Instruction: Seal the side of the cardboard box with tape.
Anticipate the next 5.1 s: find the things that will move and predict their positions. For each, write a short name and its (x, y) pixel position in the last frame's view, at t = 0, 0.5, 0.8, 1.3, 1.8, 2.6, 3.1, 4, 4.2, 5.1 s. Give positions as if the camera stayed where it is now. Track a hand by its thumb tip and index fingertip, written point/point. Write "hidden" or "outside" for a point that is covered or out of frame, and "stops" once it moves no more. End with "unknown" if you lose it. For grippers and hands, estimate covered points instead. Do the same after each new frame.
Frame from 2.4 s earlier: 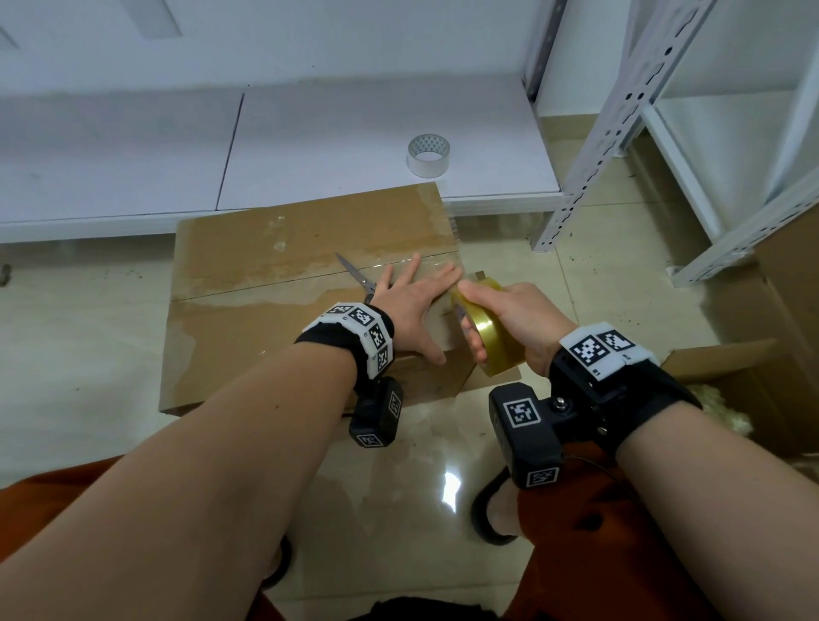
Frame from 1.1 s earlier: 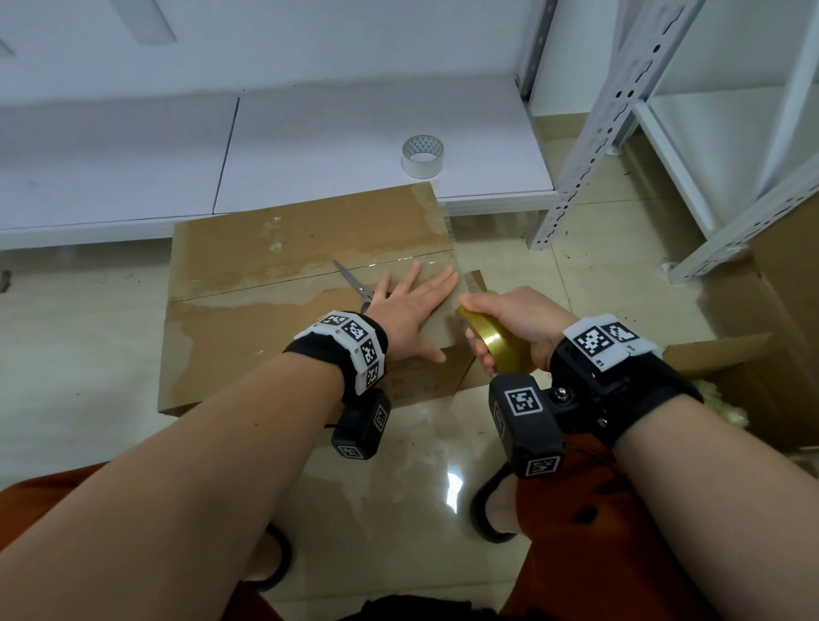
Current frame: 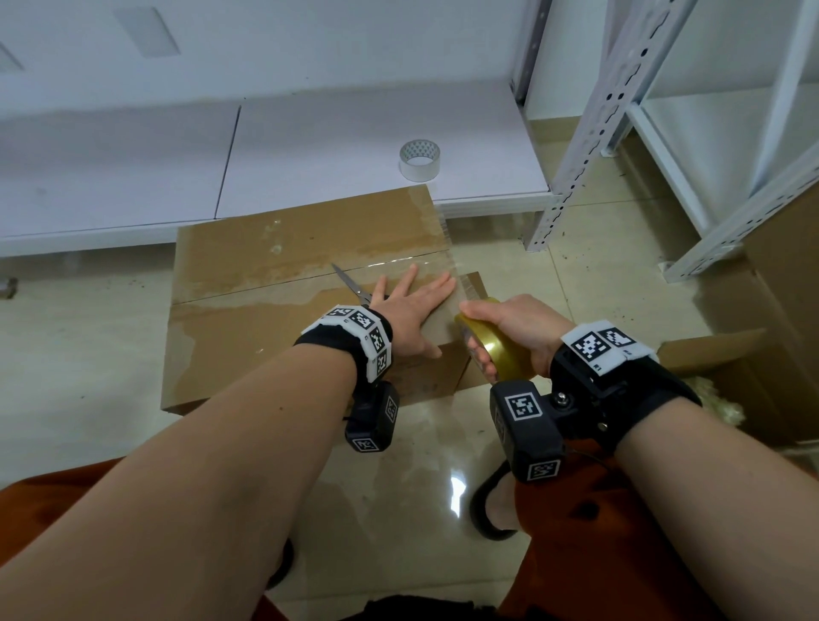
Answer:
yellowish packing tape roll: (495, 347) (495, 355) (493, 354) (494, 351) (498, 353) (508, 360) (503, 364) (506, 362) (501, 371) (490, 378)
left hand: (441, 355)/(455, 278) (440, 354)/(455, 280) (438, 353)/(465, 287) (438, 354)/(469, 296) (437, 353)/(470, 291) (439, 356)/(458, 277) (439, 354)/(462, 285) (437, 355)/(470, 290) (438, 355)/(468, 294) (467, 339)/(473, 299)
right hand: (452, 308)/(468, 346) (455, 318)/(468, 350) (454, 317)/(468, 355) (460, 310)/(470, 351) (462, 308)/(472, 350) (471, 316)/(483, 355) (470, 324)/(480, 360) (474, 321)/(484, 363) (471, 332)/(479, 368) (469, 349)/(468, 371)

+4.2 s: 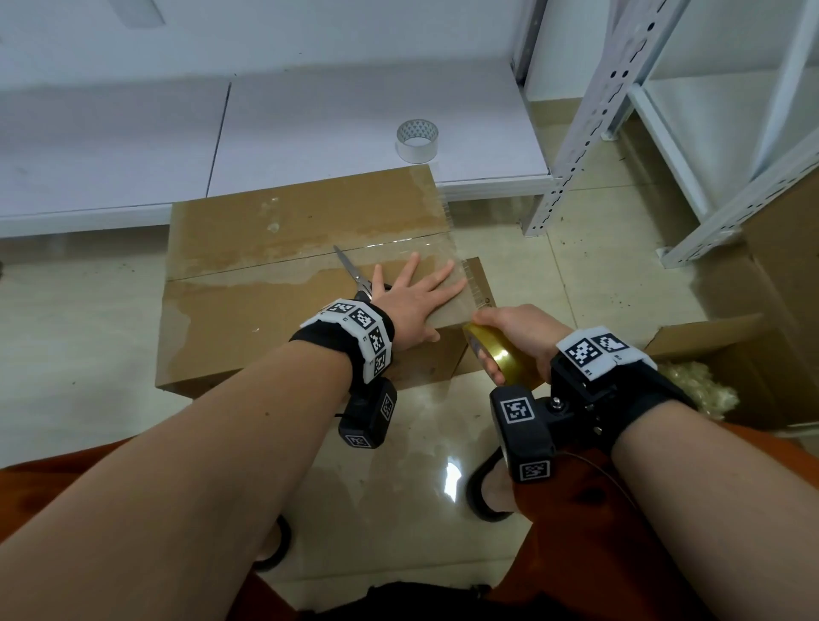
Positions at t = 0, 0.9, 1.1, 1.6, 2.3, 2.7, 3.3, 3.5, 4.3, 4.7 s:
yellowish packing tape roll: (500, 355) (489, 361) (491, 363) (492, 378) (483, 372) (482, 366) hidden hidden (492, 380) (483, 378)
black-handled scissors: (361, 279) (361, 279) (361, 279) (361, 279) (361, 279) (363, 285) (431, 330) (447, 343) (541, 340) (558, 353)
left hand: (436, 339)/(467, 277) (466, 323)/(472, 282) (472, 324)/(470, 274) (474, 326)/(472, 274) (454, 333)/(458, 256) (404, 341)/(403, 276) (442, 335)/(434, 284) (458, 355)/(447, 294) (489, 368)/(463, 366) (498, 345)/(459, 349)
right hand: (471, 315)/(478, 352) (468, 332)/(467, 355) (471, 331)/(470, 355) (477, 348)/(475, 369) (456, 347)/(480, 364) (469, 344)/(495, 351) (456, 333)/(452, 345) (440, 331)/(436, 344) (513, 352)/(549, 345) (529, 372)/(553, 348)

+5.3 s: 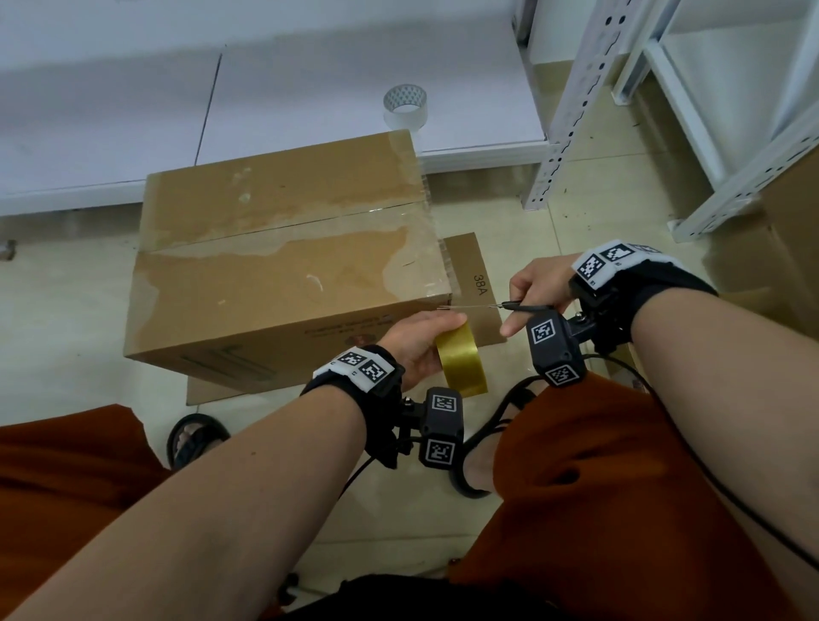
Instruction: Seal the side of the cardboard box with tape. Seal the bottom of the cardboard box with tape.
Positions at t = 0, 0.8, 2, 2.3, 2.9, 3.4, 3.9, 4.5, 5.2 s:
yellowish packing tape roll: (461, 359) (457, 360) (421, 345) (336, 283) (246, 245) (260, 259) stops
black-handled scissors: (502, 306) (492, 305) (517, 224) (409, 203) (330, 261) (338, 248) stops
left hand: (465, 322)/(470, 322) (467, 320)/(467, 325) (451, 315)/(441, 259) (358, 221)/(346, 144) (282, 243)/(305, 191) (327, 235)/(294, 212) (405, 309)/(417, 262) (416, 308)/(428, 255) (393, 331)/(425, 265)
right hand: (499, 341)/(517, 317) (492, 336)/(514, 316) (507, 238)/(544, 253) (426, 228)/(453, 217) (363, 278)/(372, 231) (465, 201)/(463, 236) (416, 304)/(416, 211) (462, 229)/(487, 176) (423, 268)/(453, 233)

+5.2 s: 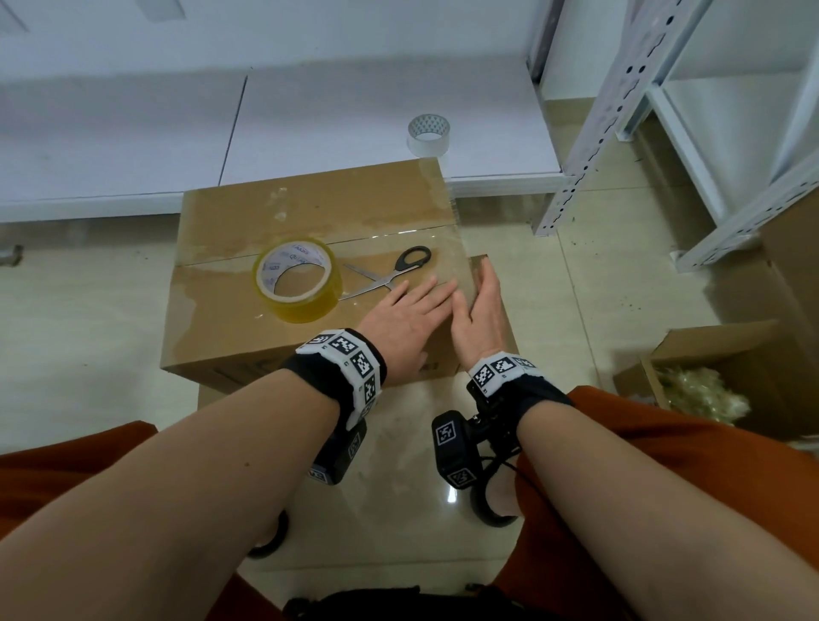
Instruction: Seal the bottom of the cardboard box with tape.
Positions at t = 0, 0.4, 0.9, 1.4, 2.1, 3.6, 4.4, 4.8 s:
left hand: (427, 352)/(460, 289) (424, 345)/(465, 283) (451, 321)/(438, 257) (457, 309)/(445, 243) (438, 274)/(440, 228) (411, 258)/(421, 211) (415, 245)/(420, 207) (413, 235)/(421, 208)
right hand: (458, 291)/(485, 259) (459, 266)/(465, 288) (445, 265)/(461, 241) (459, 248)/(462, 256) (431, 220)/(441, 223) (412, 185)/(424, 186) (415, 174)/(427, 182) (405, 163)/(434, 160)

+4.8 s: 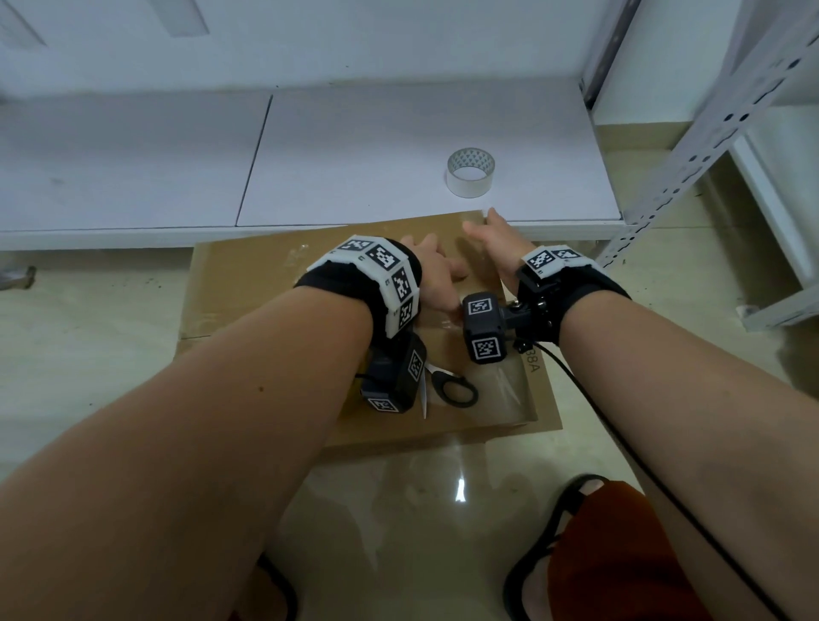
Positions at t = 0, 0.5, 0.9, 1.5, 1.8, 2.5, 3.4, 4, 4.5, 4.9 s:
yellowish packing tape roll: (320, 391) (320, 391) (320, 391) (320, 391) (320, 391) (275, 412) (259, 380) (218, 397) (228, 384) (255, 376)
left hand: (459, 314)/(467, 274) (461, 314)/(467, 275) (464, 318)/(468, 273) (464, 323)/(466, 272) (395, 275)/(399, 263) (286, 377)/(280, 391) (277, 324)/(306, 317) (266, 295)/(318, 326) (274, 291)/(302, 305) (329, 356)/(291, 287)
right hand: (451, 222)/(482, 212) (463, 229)/(478, 195) (462, 246)/(478, 212) (448, 253)/(459, 251) (474, 277)/(483, 269) (345, 361)/(354, 306) (307, 284)/(308, 320) (272, 404)/(257, 340) (252, 308)/(270, 330) (320, 267)/(309, 307)

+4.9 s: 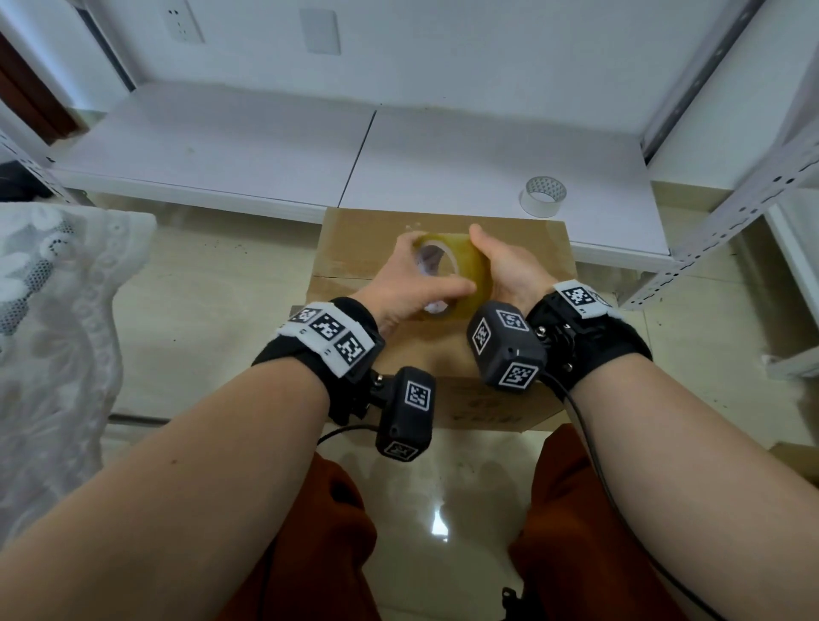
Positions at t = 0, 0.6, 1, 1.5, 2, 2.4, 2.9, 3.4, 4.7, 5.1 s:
yellowish packing tape roll: (452, 274) (455, 278) (454, 275) (448, 266) (449, 275) (448, 268) stops
left hand: (470, 288)/(434, 241) (468, 318)/(447, 242) (467, 282)/(443, 242) (447, 243)/(446, 256) (468, 281)/(446, 232) (453, 256)/(434, 241) (424, 233)/(433, 260) (443, 238)/(429, 238) (444, 242)/(441, 264) (441, 234)/(445, 268)
right hand: (471, 225)/(449, 257) (457, 237)/(440, 268) (447, 243)/(429, 258) (433, 269)/(420, 252) (463, 235)/(440, 264) (459, 234)/(435, 249) (435, 268)/(422, 256) (440, 250)/(430, 261) (439, 262)/(424, 257) (441, 269)/(423, 247)

